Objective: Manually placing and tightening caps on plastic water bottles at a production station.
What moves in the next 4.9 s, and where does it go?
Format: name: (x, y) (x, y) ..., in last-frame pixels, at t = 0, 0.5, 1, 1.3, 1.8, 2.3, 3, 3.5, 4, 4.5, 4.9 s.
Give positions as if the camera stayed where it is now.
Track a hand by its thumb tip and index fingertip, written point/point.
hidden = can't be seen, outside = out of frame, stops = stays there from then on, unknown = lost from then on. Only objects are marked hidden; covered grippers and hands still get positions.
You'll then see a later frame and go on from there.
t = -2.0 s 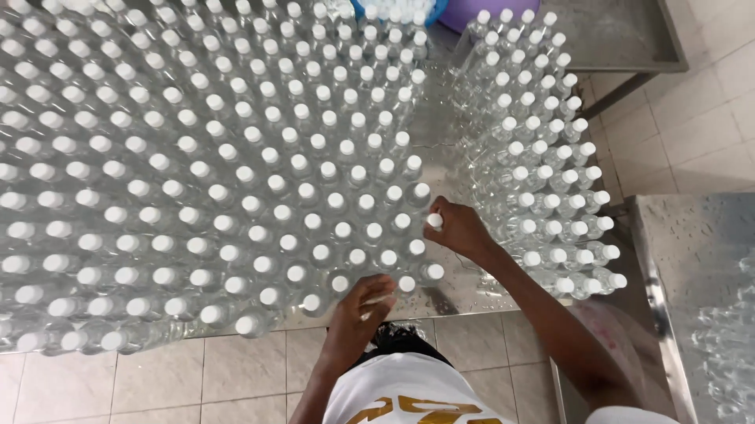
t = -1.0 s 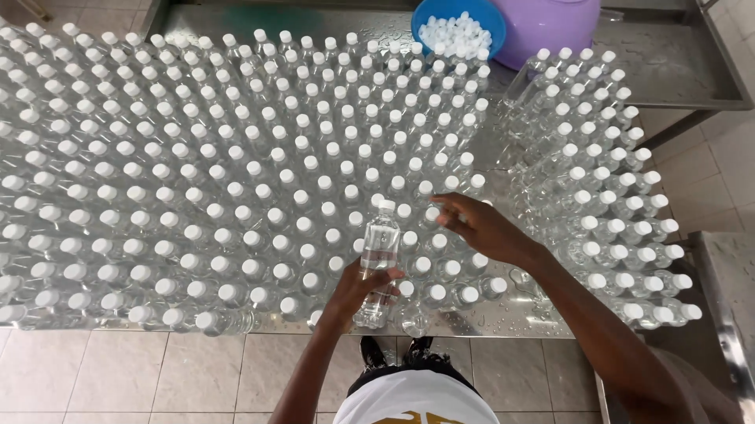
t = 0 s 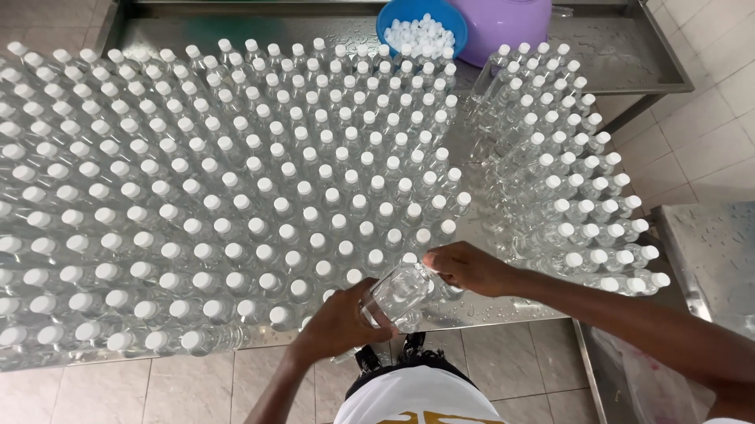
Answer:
clear water bottle with white cap: (390, 299) (391, 347) (462, 327) (544, 313) (546, 293) (540, 291) stops
clear water bottle with white cap: (472, 278) (472, 278) (472, 278) (472, 278) (472, 278) (475, 281) (428, 262) (363, 269) (363, 264) (365, 280) (381, 303)
left hand: (395, 336)/(390, 288) (389, 372)/(404, 365) (472, 322)/(488, 300) (538, 338)/(552, 277) (494, 297)/(486, 263) (469, 296)/(463, 263) (448, 292)/(440, 248) (373, 262)/(373, 251) (375, 267)/(374, 246) (378, 312)/(376, 264) (389, 344)/(399, 292)
right hand: (427, 261)/(453, 274) (461, 321)/(458, 295) (523, 307)/(523, 319) (602, 297)/(599, 293) (573, 284)/(580, 282) (476, 283)/(482, 263) (451, 219)/(441, 203) (425, 232)/(418, 220) (395, 219)/(387, 202) (392, 247)/(393, 234) (421, 295)/(418, 263)

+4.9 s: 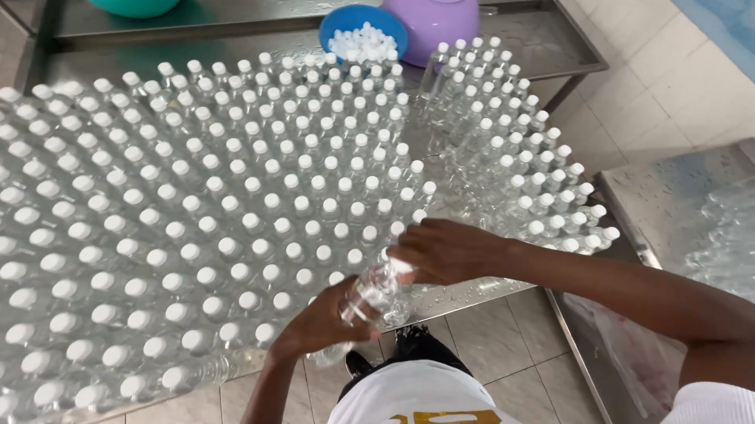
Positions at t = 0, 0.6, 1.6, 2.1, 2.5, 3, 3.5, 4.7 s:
clear water bottle with white cap: (366, 302) (411, 311) (432, 64) (412, 78) (417, 70) stops
clear water bottle with white cap: (394, 78) (394, 78) (394, 78) (394, 78) (392, 73) (427, 87) (406, 215) (389, 284)
left hand: (380, 337)/(381, 287) (395, 330)/(443, 322) (425, 170)/(390, 139) unknown
right hand: (403, 283)/(394, 255) (456, 284)/(444, 257) (430, 39)/(435, 34) (411, 58)/(414, 54) (383, 67)/(386, 70) (426, 73)/(426, 60) (415, 191)/(411, 181) (406, 245)/(441, 254)

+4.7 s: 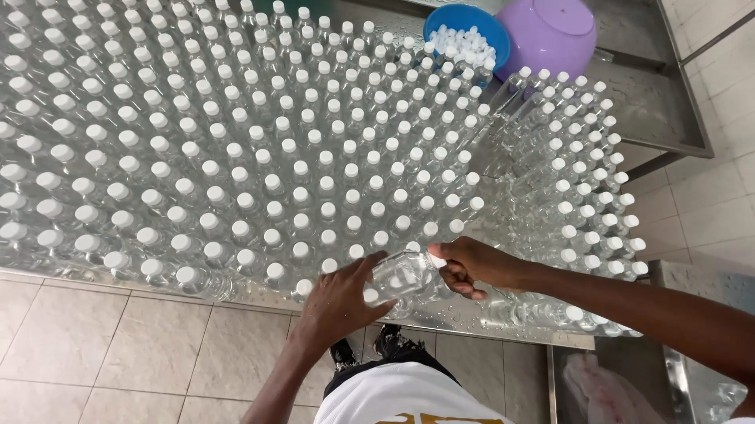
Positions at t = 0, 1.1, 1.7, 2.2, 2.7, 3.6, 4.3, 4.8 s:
clear water bottle with white cap: (399, 277) (455, 251) (547, 96) (512, 105) stops
clear water bottle with white cap: (483, 74) (483, 74) (483, 74) (483, 74) (480, 80) (455, 185) (362, 238) (376, 261)
left hand: (386, 306)/(387, 254) (470, 233)/(481, 213) (485, 179)/(478, 126) unknown
right hand: (431, 247)/(462, 270) (492, 244)/(482, 257) (553, 72)/(556, 74) (515, 96)/(521, 88) (479, 66)/(492, 52) (470, 147)/(461, 145) (438, 209)/(427, 204) (413, 224)/(403, 211)

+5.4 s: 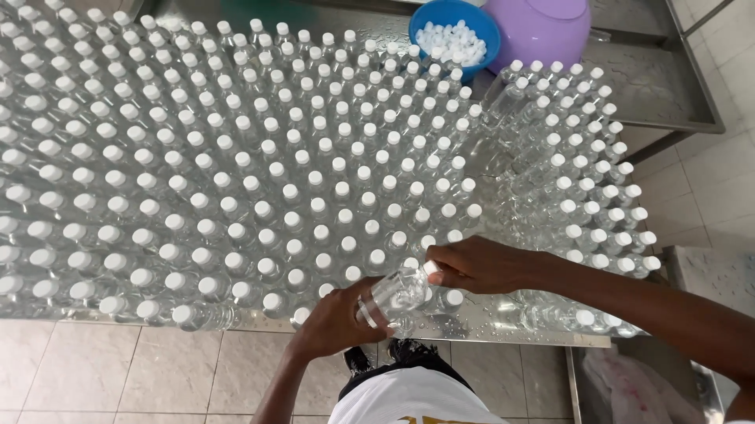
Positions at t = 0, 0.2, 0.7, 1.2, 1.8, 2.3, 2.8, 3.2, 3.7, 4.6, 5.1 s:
clear water bottle with white cap: (393, 297) (402, 297) (421, 323) (457, 255) (509, 117) stops
clear water bottle with white cap: (471, 122) (471, 122) (471, 122) (471, 122) (471, 122) (471, 122) (470, 122) (496, 123) (384, 259) (375, 306) (399, 362)
left hand: (390, 338)/(390, 275) (396, 336)/(392, 276) (406, 352)/(433, 343) (457, 256)/(476, 225) (445, 195)/(421, 152) (401, 253)/(371, 219) (403, 268)/(378, 230) (442, 250)/(410, 206) (392, 298)/(385, 255) (368, 339)/(365, 281) unknown
right hand: (433, 281)/(449, 275) (432, 269)/(451, 283) (475, 299)/(471, 282) (502, 233)/(498, 241) (510, 103)/(522, 97) (508, 112)/(513, 99) (466, 123)/(466, 106) (496, 129)/(498, 109) (420, 227)/(430, 232) (414, 278)/(431, 289) (453, 364)/(448, 323)

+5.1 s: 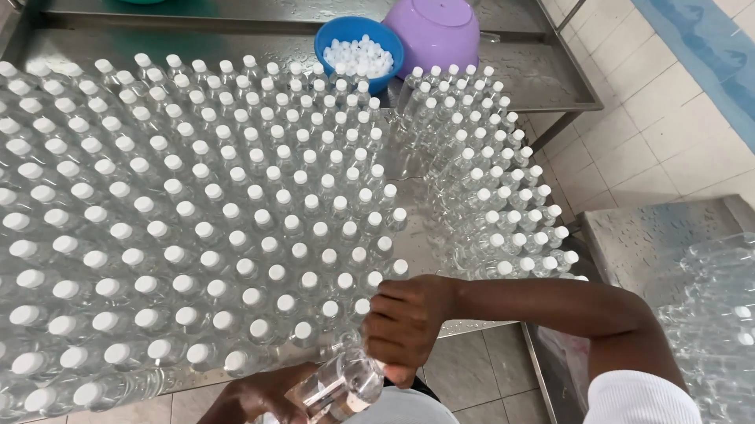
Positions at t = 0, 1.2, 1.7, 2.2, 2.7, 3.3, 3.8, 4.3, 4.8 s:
clear water bottle with white cap: (336, 389) (427, 136) stops
clear water bottle with white cap: (374, 146) (374, 146) (374, 146) (378, 148) (390, 156) (318, 283) (311, 322) (335, 329) (356, 338)
right hand: (388, 378)/(383, 336) (429, 115)/(434, 111) (429, 126)/(435, 119) (378, 138)/(378, 125) (389, 153)/(390, 137) (339, 249)/(335, 237) (329, 285)/(348, 294) (349, 288)/(376, 299) (407, 273)/(411, 291)

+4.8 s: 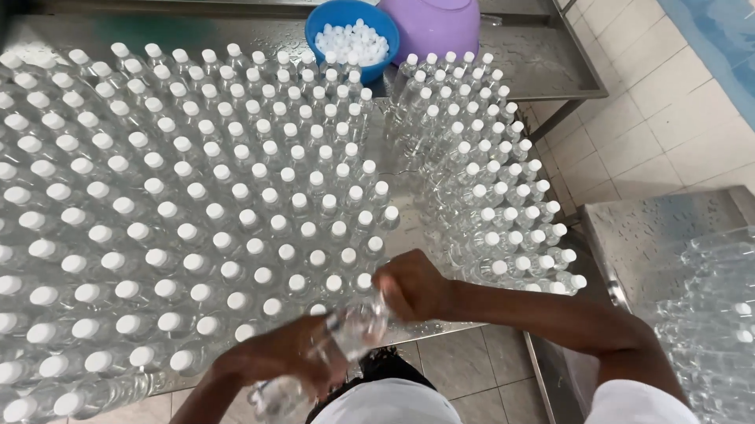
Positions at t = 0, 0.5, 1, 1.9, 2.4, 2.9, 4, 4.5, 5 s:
clear water bottle with white cap: (330, 350) (396, 231) (424, 128) (425, 141) stops
clear water bottle with white cap: (365, 107) (365, 107) (365, 107) (365, 107) (381, 117) (290, 273) (295, 322) (306, 345) (389, 232)
left hand: (333, 379)/(361, 324) (389, 236)/(426, 196) (379, 162)/(363, 105) (290, 303)/(253, 269) (314, 288)/(290, 267) (307, 300)/(269, 251) (296, 357)/(281, 297) (315, 371)/(343, 330) (389, 230)/(417, 215)
right hand: (385, 280)/(391, 298) (441, 205)/(436, 213) (428, 114)/(430, 109) (368, 105)/(366, 83) (376, 103)/(379, 87) (319, 253)/(307, 234) (320, 286)/(339, 289) (356, 270)/(376, 281) (429, 231)/(443, 247)

